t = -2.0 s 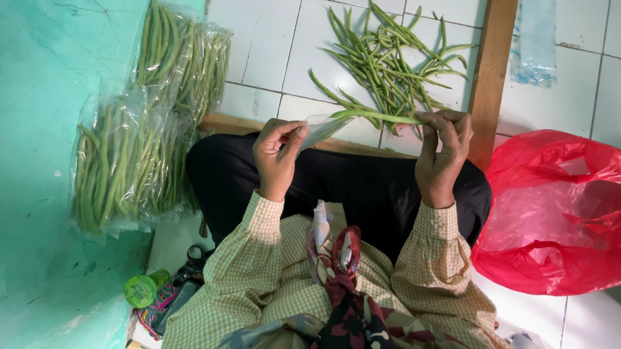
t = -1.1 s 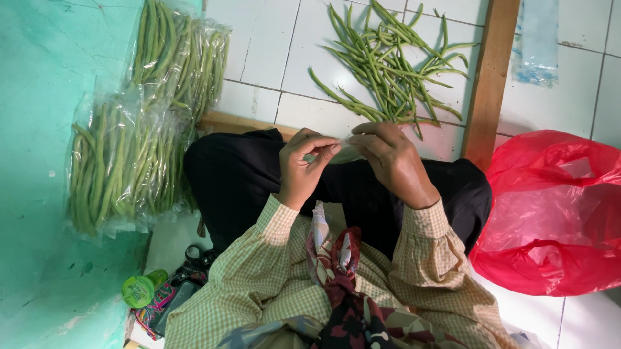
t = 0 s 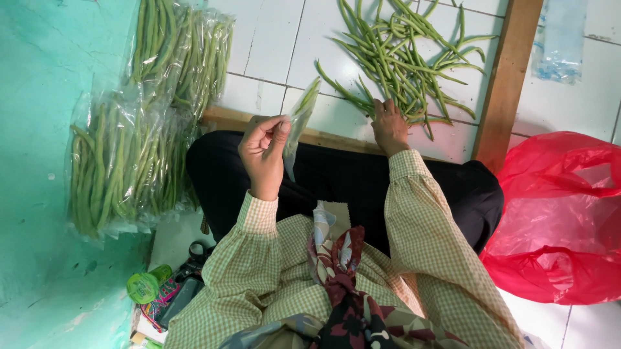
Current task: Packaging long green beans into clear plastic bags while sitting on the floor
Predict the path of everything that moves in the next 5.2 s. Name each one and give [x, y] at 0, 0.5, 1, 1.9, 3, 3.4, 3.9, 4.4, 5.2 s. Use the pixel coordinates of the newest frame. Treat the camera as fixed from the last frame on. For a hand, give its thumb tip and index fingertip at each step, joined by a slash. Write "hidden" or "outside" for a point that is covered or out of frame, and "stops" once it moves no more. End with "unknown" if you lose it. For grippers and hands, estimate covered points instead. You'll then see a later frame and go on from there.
clear plastic bag of green beans: [300, 121] [305, 129] [310, 131] [334, 136] [336, 142] [339, 140] [373, 112] [435, 93] [434, 88]
long green bean: [369, 99] [373, 105] [434, 101] [436, 147] [391, 131] [351, 132] hidden hidden hidden
left hand: [289, 123]/[287, 117] [292, 127]/[289, 119] [299, 129]/[296, 121] [323, 136]/[321, 129] [329, 139]/[325, 133] [330, 140]/[327, 134] [398, 144]/[396, 134] [406, 151]/[392, 122] [417, 122]/[419, 113]
right hand: [372, 124]/[376, 102] [375, 116]/[377, 113] [408, 105]/[414, 100] [390, 129]/[408, 129] [352, 136]/[356, 125] [358, 131]/[360, 128] [325, 157]/[353, 113] [416, 101]/[412, 85] [426, 110]/[430, 99]

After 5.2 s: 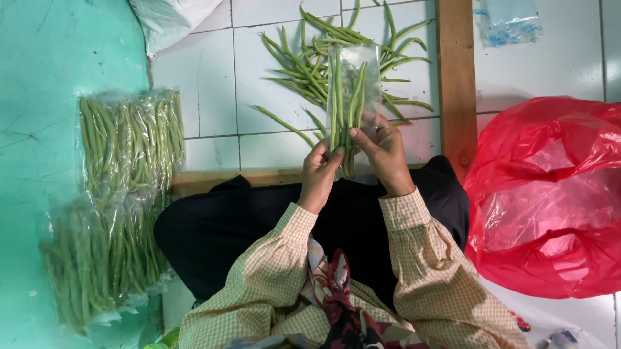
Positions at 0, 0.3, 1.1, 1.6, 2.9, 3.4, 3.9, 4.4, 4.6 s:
clear plastic bag of green beans: [351, 107] [348, 113] [350, 130] [259, 150] [219, 174] [247, 190] [257, 192] [256, 198] [258, 193]
long green bean: [285, 124] [285, 124] [285, 124] [285, 124] [328, 132] [334, 131] [284, 199] [232, 234] [222, 242]
left hand: [345, 145]/[347, 134] [353, 152]/[341, 139] [357, 157]/[347, 142] [273, 169]/[262, 157] [239, 189]/[223, 169] [247, 214]/[243, 208] [251, 216]/[245, 203] [253, 219]/[247, 212] [256, 216]/[249, 207]
right hand: [349, 130]/[354, 117] [345, 138]/[355, 127] [340, 131]/[346, 125] [360, 108]/[361, 106] [326, 125]/[329, 124] [474, 99]/[441, 78] [345, 154]/[332, 153] [232, 216]/[235, 203] [220, 230]/[231, 218]

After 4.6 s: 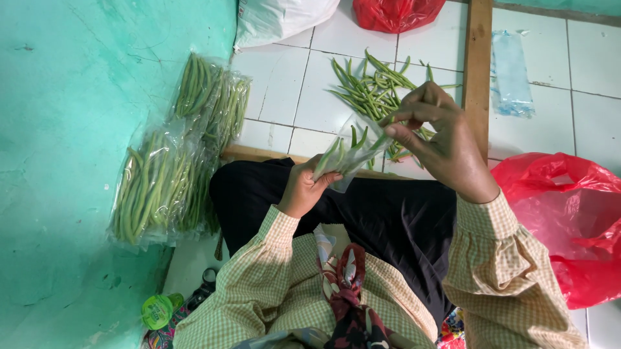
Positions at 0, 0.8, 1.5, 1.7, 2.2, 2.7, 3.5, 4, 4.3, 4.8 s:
clear plastic bag of green beans: [350, 153] [295, 157] [297, 156] [297, 157] [304, 160] [339, 167] [348, 175] [335, 163] [342, 150] [382, 136]
long green bean: hidden hidden hidden hidden [396, 140] [443, 120] [380, 157] hidden hidden hidden
left hand: [340, 174]/[338, 164] [305, 164]/[297, 153] [307, 164]/[298, 153] [306, 165]/[298, 154] [311, 167]/[304, 156] [333, 181]/[333, 175] [336, 188]/[338, 182] [336, 178]/[333, 166] [358, 152]/[344, 134] [392, 94]/[387, 77]
right hand: [385, 130]/[390, 127] [393, 141]/[396, 137] [378, 161]/[385, 154] [371, 164]/[376, 162] [396, 136]/[396, 134] [489, 109]/[488, 112] [388, 153]/[389, 138] [371, 148]/[372, 129] [344, 185]/[346, 180] [383, 156]/[382, 157]

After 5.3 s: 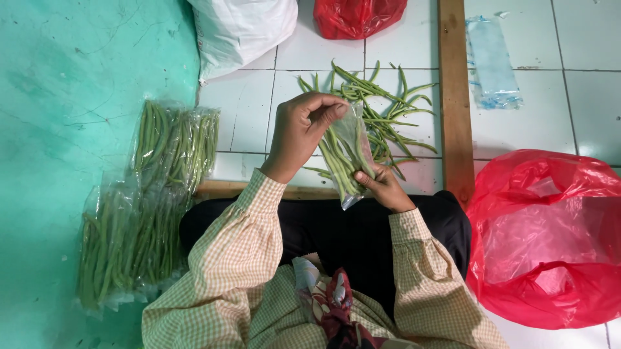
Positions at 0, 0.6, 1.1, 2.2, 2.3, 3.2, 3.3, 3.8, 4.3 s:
clear plastic bag of green beans: [345, 151] [343, 151] [329, 113] [344, 143] [344, 144] [340, 151] [335, 151] [323, 153] [330, 157]
left hand: [345, 105]/[348, 102] [326, 96]/[332, 89] [347, 140]/[335, 123] [340, 146]/[340, 142] [335, 139]/[335, 133] [364, 160]/[354, 149] [357, 154]/[349, 145] [329, 141]/[322, 135] [302, 148]/[299, 144]
right hand: [352, 172]/[349, 173] [353, 176]/[351, 163] [348, 170]/[347, 148] [352, 167]/[351, 168] [353, 166]/[350, 169] [351, 165]/[348, 169] [352, 168]/[348, 171] [363, 161]/[357, 162] [372, 160]/[371, 160]

